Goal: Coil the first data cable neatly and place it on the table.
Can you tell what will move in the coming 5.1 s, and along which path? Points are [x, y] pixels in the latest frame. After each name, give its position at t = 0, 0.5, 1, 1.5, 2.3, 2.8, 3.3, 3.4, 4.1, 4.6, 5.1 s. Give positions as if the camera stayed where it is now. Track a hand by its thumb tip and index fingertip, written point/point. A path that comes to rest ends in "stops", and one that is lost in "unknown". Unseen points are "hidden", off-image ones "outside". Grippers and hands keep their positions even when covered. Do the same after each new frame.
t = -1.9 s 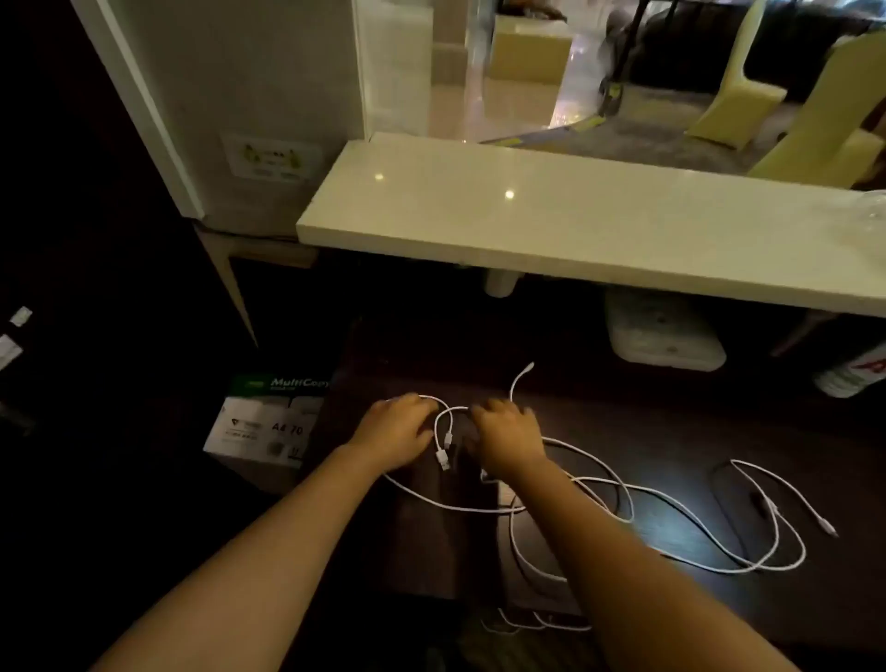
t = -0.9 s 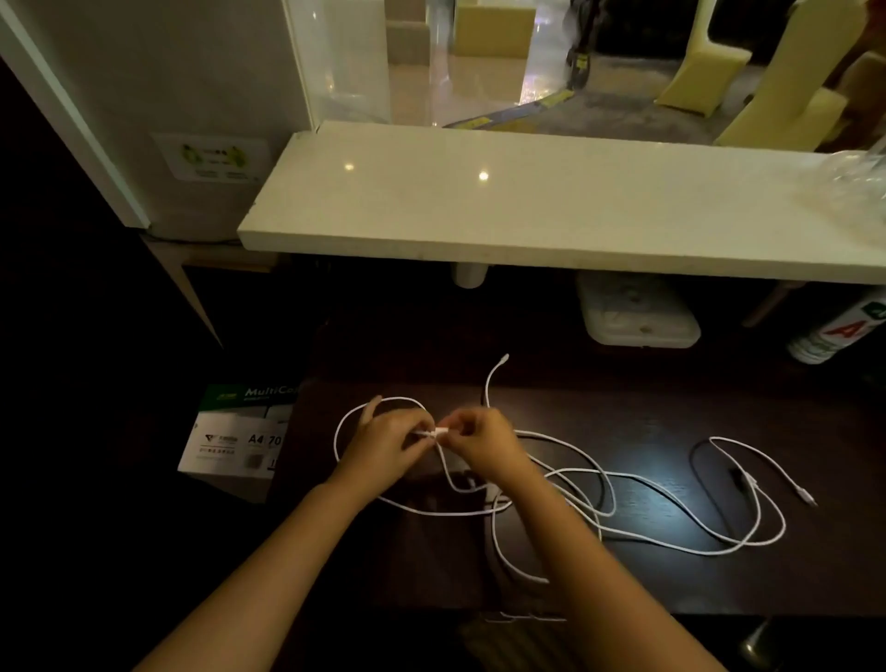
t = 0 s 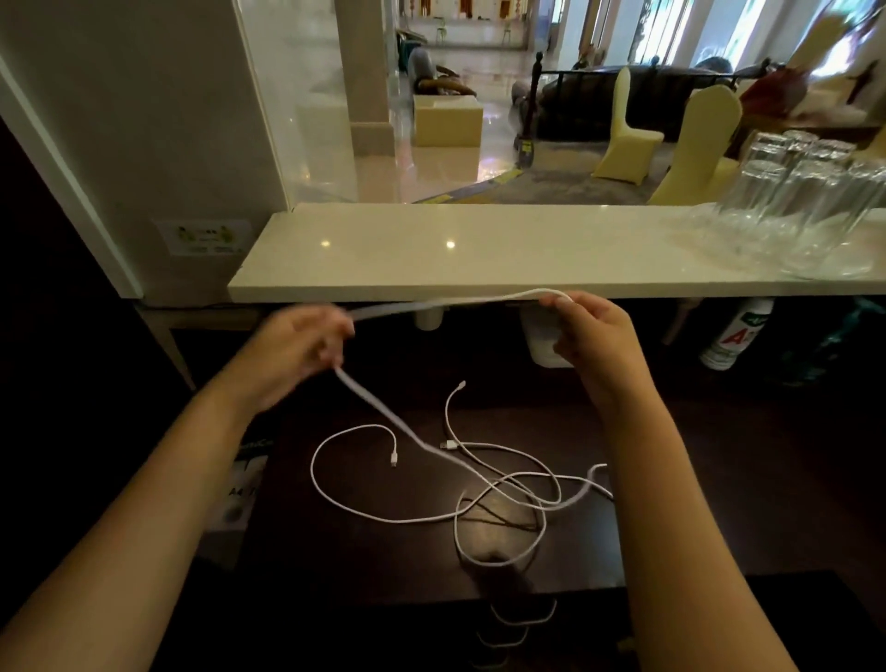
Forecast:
white USB data cable (first): [429, 446] [413, 434] [414, 462] [418, 445] [398, 448] [404, 449] [406, 453] [403, 452] [363, 428] [321, 424] [339, 434]
left hand: [349, 315]/[360, 333] [356, 343]/[380, 341] [410, 402]/[436, 425] [408, 411]/[408, 388] [387, 398]/[398, 404] [400, 410]/[426, 410] [389, 404]/[408, 410] [390, 401]/[408, 407] [345, 376]/[362, 370] [271, 325]/[288, 326] [281, 391]/[297, 392]
right hand: [549, 296]/[533, 301] [501, 411]/[494, 409] [406, 402]/[408, 400] [417, 384]/[435, 384] [410, 399]/[408, 381] [431, 370]/[424, 369] [431, 371]/[427, 374] [432, 370]/[430, 373] [381, 458]/[353, 471] [400, 485]/[402, 503] [428, 364]/[432, 378]

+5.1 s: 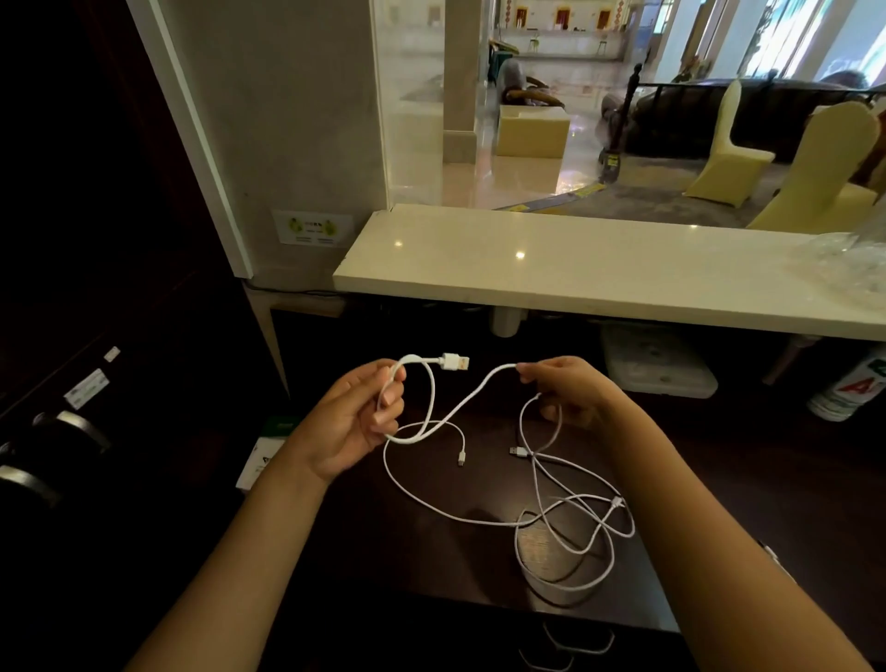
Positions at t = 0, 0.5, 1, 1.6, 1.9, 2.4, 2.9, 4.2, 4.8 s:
white USB data cable (first): [436, 423] [433, 398] [409, 407] [413, 412] [435, 437] [429, 424] [415, 408] [449, 445] [452, 458]
left hand: [400, 373]/[407, 377] [410, 383]/[426, 382] [386, 355]/[401, 351] [383, 355]/[394, 353] [421, 407]/[437, 419] [414, 397]/[437, 394] [389, 383]/[410, 372] [426, 418]/[446, 423] [433, 426]/[455, 425]
right hand: [517, 368]/[521, 382] [443, 366]/[429, 370] [410, 443]/[409, 458] [508, 455]/[518, 472] [514, 390]/[538, 396] [441, 418]/[431, 408] [424, 463]/[417, 470] [499, 369]/[487, 353] [464, 403]/[437, 403]

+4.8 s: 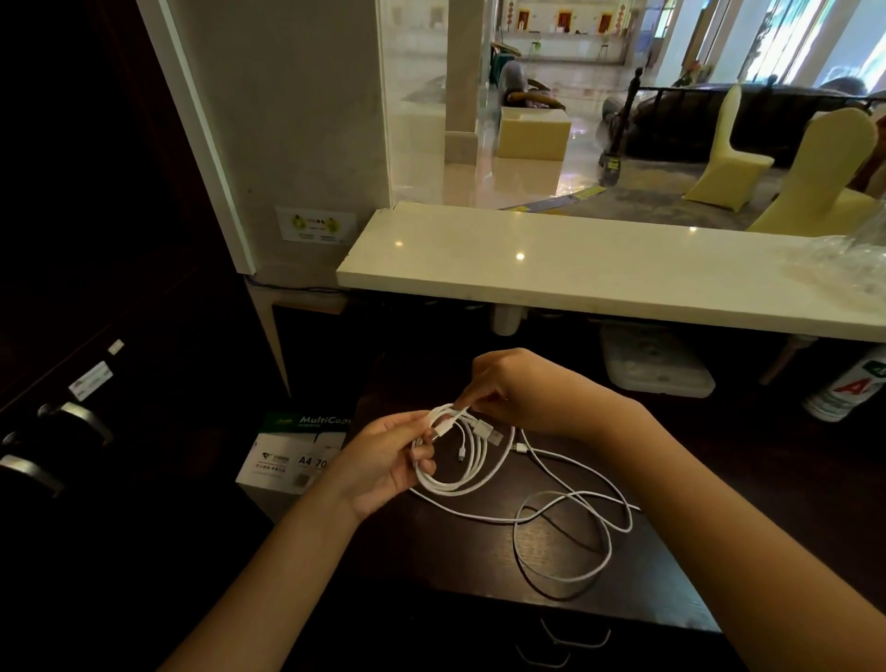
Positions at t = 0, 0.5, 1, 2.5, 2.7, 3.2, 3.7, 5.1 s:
white USB data cable (first): [454, 449] [452, 457] [447, 440] [443, 446] [447, 451] [455, 453] [447, 438] [451, 425]
left hand: [435, 418]/[457, 418] [430, 425]/[450, 424] [416, 406]/[437, 401] [417, 420]/[441, 414] [423, 420]/[444, 416] [430, 415]/[454, 417] [425, 411]/[449, 411] [425, 417]/[445, 414]
right hand: [466, 396]/[440, 396] [459, 406]/[444, 376] [492, 376]/[460, 400] [477, 420]/[483, 422] [444, 418]/[458, 396] [466, 380]/[440, 426] [519, 368]/[526, 355] [456, 398]/[449, 396]

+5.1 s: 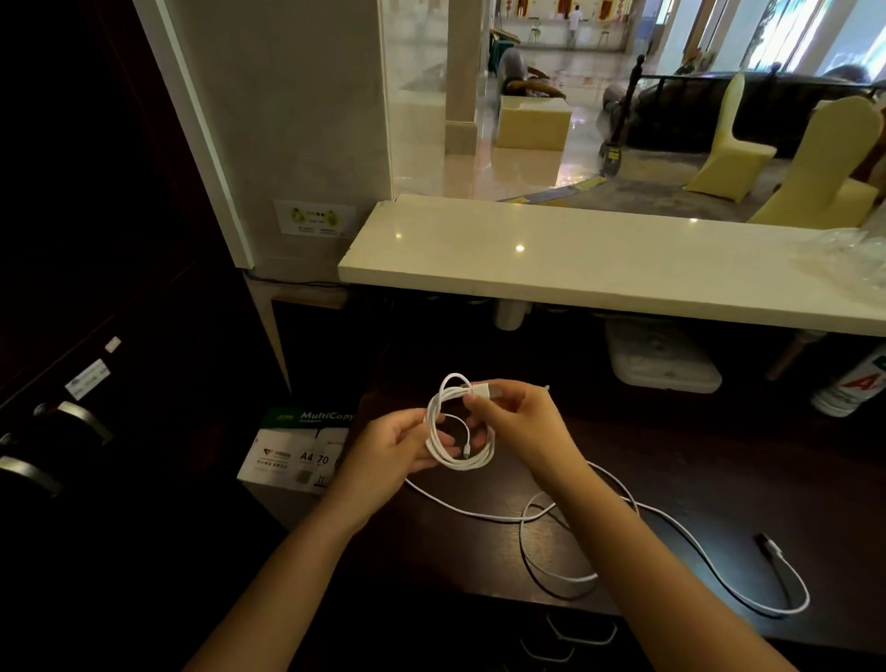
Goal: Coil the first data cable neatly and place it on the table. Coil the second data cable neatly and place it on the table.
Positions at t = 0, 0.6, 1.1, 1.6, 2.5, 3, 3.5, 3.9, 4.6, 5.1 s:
white USB data cable (first): [460, 427] [464, 428] [451, 424] [429, 387] [410, 397] stops
white USB data cable (second): [527, 518] [527, 518] [527, 518] [527, 518] [527, 518] [527, 518] [563, 494] [539, 334] [498, 410] [453, 392]
left hand: [432, 418]/[453, 414] [449, 423]/[456, 419] [429, 430]/[439, 422] [414, 396]/[418, 389] [395, 401]/[397, 388] [447, 501]/[447, 482] [476, 483]/[482, 489] [421, 288]/[442, 292] [533, 293]/[549, 321] [422, 227]/[440, 218]
right hand: [465, 398]/[457, 396] [470, 397]/[461, 406] [466, 424]/[463, 406] [452, 388]/[449, 393] [428, 400]/[431, 402] [464, 492]/[468, 487] [496, 487]/[501, 489] [615, 437]/[612, 445] [567, 308]/[556, 329] [567, 360]/[555, 373]

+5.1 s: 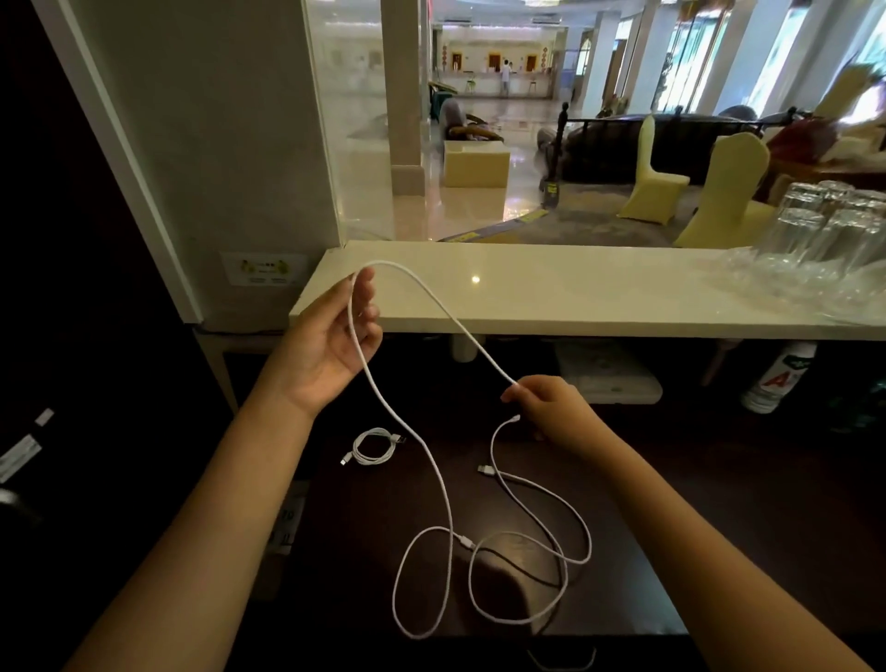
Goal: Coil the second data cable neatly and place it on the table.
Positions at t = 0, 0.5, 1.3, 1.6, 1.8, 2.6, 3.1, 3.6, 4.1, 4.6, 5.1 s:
white USB data cable (second): [408, 430] [452, 501] [427, 505] [440, 476] [442, 478] [449, 477] [447, 476] [423, 457] [408, 448] [438, 415] [429, 421]
left hand: [358, 279]/[376, 269] [457, 410]/[485, 416] [457, 400]/[456, 394] [448, 409]/[461, 415] [444, 419]/[455, 427] [442, 401]/[470, 415] [445, 416]/[470, 419] [397, 367]/[409, 362] [350, 330]/[367, 321] [384, 382]/[398, 392] [394, 404]/[407, 405]
right hand: [513, 387]/[504, 401] [449, 391]/[455, 386] [464, 377]/[479, 402] [473, 404]/[466, 430] [481, 450]/[459, 439] [477, 402]/[475, 400] [481, 385]/[481, 376] [432, 458]/[412, 482] [458, 502]/[446, 516] [513, 389]/[501, 388] [470, 366]/[453, 357]

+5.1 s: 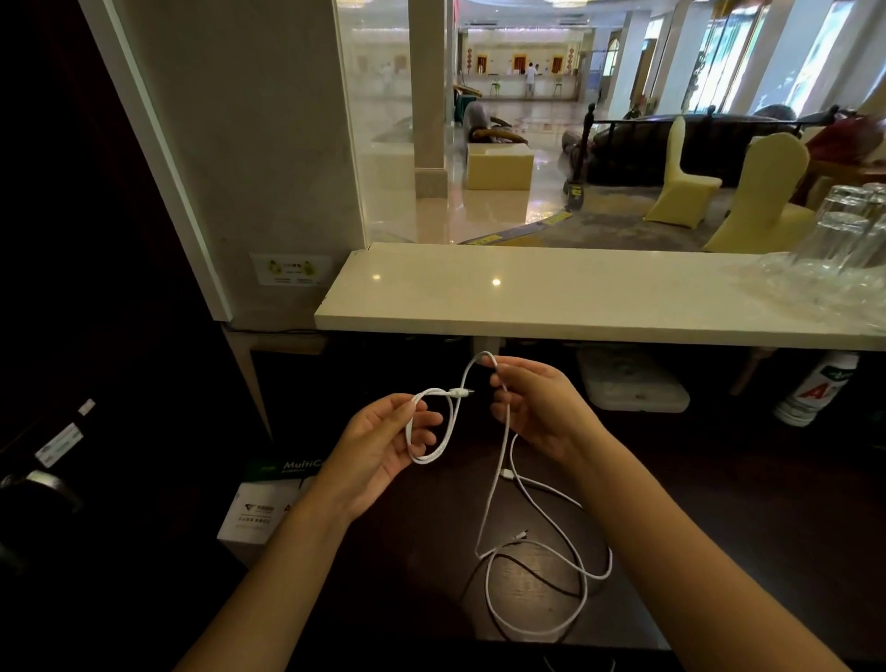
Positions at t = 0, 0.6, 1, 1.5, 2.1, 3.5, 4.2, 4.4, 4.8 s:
white USB data cable (second): [450, 423] [431, 445] [411, 431] [430, 435] [366, 384] [394, 427] [398, 416] [405, 414] [424, 435]
left hand: [416, 404]/[429, 406] [411, 399]/[429, 394] [379, 391]/[403, 381] [401, 396]/[423, 395] [334, 354]/[355, 333] [370, 402]/[392, 385] [367, 402]/[384, 386] [374, 402]/[389, 383] [386, 427]/[404, 407]
right hand: [492, 369]/[475, 360] [425, 453]/[426, 460] [421, 476]/[419, 480] [468, 401]/[460, 405] [461, 505]/[456, 527] [410, 460]/[412, 473] [463, 446]/[460, 484] [433, 487]/[399, 522] [483, 430]/[463, 419]

